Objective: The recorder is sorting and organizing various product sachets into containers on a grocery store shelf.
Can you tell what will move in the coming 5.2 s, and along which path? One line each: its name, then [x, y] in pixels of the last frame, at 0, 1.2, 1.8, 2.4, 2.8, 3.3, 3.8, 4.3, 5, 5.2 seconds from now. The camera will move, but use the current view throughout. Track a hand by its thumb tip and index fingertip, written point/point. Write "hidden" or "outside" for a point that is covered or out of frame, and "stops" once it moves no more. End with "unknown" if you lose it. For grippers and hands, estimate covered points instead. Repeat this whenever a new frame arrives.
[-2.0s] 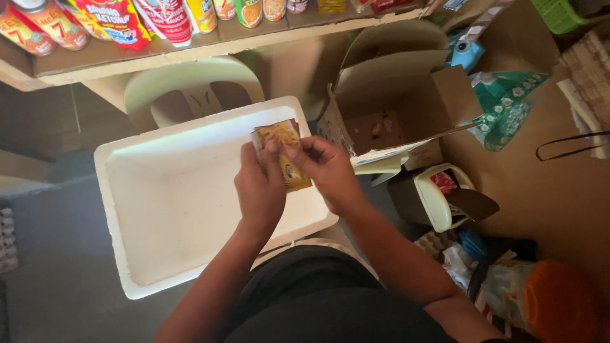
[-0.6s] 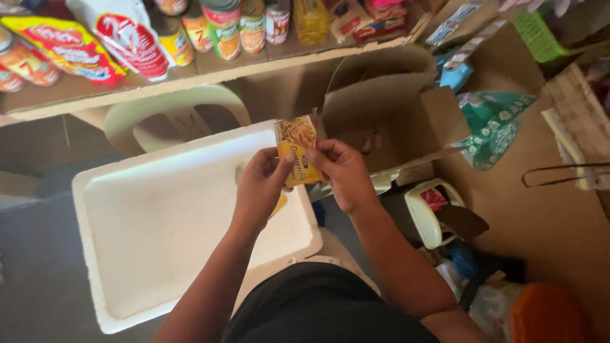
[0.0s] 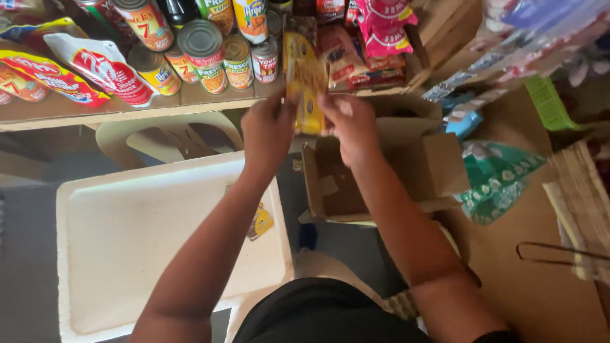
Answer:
bunch of yellow sachets with food picture: [307, 92] [299, 46] [297, 40] [297, 40] [313, 71] stops
bunch of yellow and brown sachets: [260, 222] [260, 222] [260, 222] [260, 222] [260, 222] [260, 222] [248, 209] [244, 208] [260, 208] [287, 187]
left hand: [295, 98]/[287, 89] [293, 61]/[275, 47] [294, 63]/[296, 64] [288, 58]/[300, 63] [284, 93]/[292, 93] [235, 202]/[236, 204] [237, 224]/[241, 204] [229, 221]/[231, 214] [249, 206]/[252, 200] [276, 184]/[281, 172]
right hand: [322, 100]/[322, 102] [311, 44]/[311, 40] [322, 28]/[305, 31] [325, 39]/[304, 43] [337, 93]/[334, 85] [245, 218]/[242, 206] [253, 218]/[262, 210] [250, 210]/[255, 211] [270, 213]/[268, 200] [293, 193]/[292, 172]

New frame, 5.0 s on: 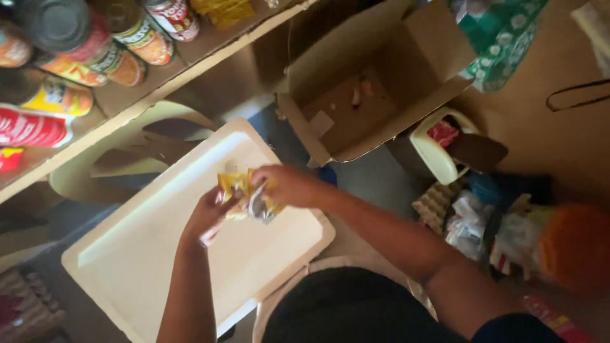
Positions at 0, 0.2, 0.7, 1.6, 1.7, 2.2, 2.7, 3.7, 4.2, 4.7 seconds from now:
bunch of yellow and brown sachets: [250, 194] [264, 162] [277, 130] [310, 110] [313, 112] [308, 119] outside outside outside outside
left hand: [240, 194]/[241, 185] [252, 165]/[253, 145] [276, 151]/[265, 121] [309, 120]/[280, 99] [309, 119]/[282, 99] [289, 95]/[294, 93] outside outside outside outside
right hand: [263, 195]/[255, 183] [274, 168]/[262, 144] [306, 116]/[303, 94] [318, 114]/[312, 98] [321, 115]/[317, 98] [324, 116]/[313, 109] outside outside outside outside

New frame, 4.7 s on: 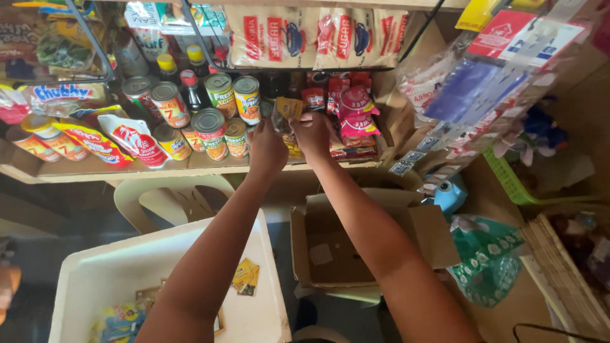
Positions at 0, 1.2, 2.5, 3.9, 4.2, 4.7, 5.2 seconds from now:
bunch of yellow and brown sachets: [287, 113] [265, 111] stops
clear bag of blue and yellow snack packs: [119, 324] [119, 324] outside outside outside outside outside
left hand: [279, 139]/[272, 117] [282, 155]/[263, 121] outside [66, 340]/[52, 297] [73, 326]/[36, 280] [89, 317]/[60, 285] outside/[91, 296]
right hand: [292, 120]/[299, 121] [297, 117]/[284, 115] outside/[146, 338] outside/[253, 341] [227, 337]/[244, 326] [150, 311]/[173, 283] [135, 311]/[151, 264]

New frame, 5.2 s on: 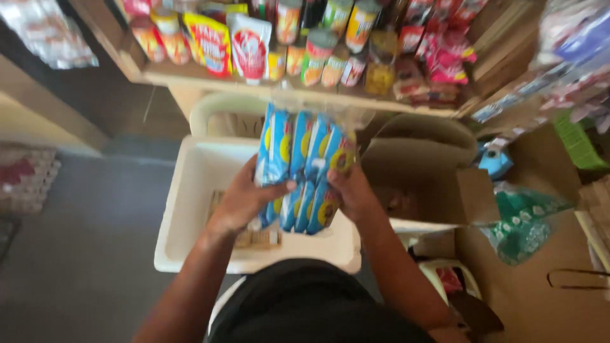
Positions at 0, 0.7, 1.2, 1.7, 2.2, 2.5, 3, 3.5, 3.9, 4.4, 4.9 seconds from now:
clear bag of blue and yellow snack packs: [300, 171] [304, 183] [305, 182] [309, 190] [319, 193] [317, 195] [309, 197] [317, 179] [301, 167] [288, 162] [299, 171]
left hand: [294, 187]/[286, 159] [299, 180]/[288, 156] [306, 174]/[293, 143] [296, 165]/[295, 151] [309, 162]/[303, 150] [292, 153]/[295, 147] [287, 142]/[285, 136] [309, 192]/[301, 161] [289, 162]/[285, 163] [301, 181]/[285, 153] [284, 173]/[296, 158]
right hand: [330, 173]/[324, 147] [336, 182]/[344, 145] [333, 167]/[336, 148] [339, 158]/[331, 158] [344, 144]/[334, 144] [323, 168]/[324, 142] [324, 155]/[316, 152] [368, 140]/[362, 120] [331, 194]/[319, 177] [289, 224]/[304, 178] [337, 180]/[330, 163]

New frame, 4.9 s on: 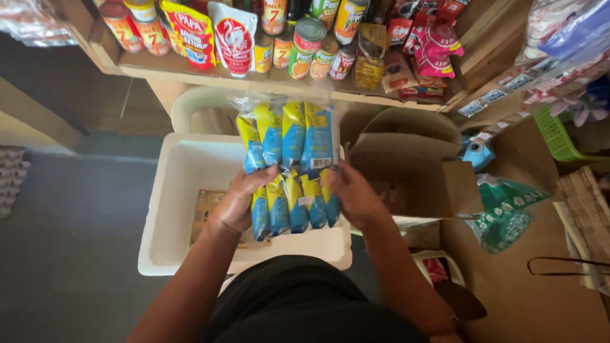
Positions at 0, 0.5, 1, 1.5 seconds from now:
clear bag of blue and yellow snack packs: [289, 167] [287, 169] [288, 169] [271, 163]
right hand: [327, 176]/[319, 159] [309, 187]/[312, 166] [318, 202]/[310, 182] [288, 227]/[301, 184]

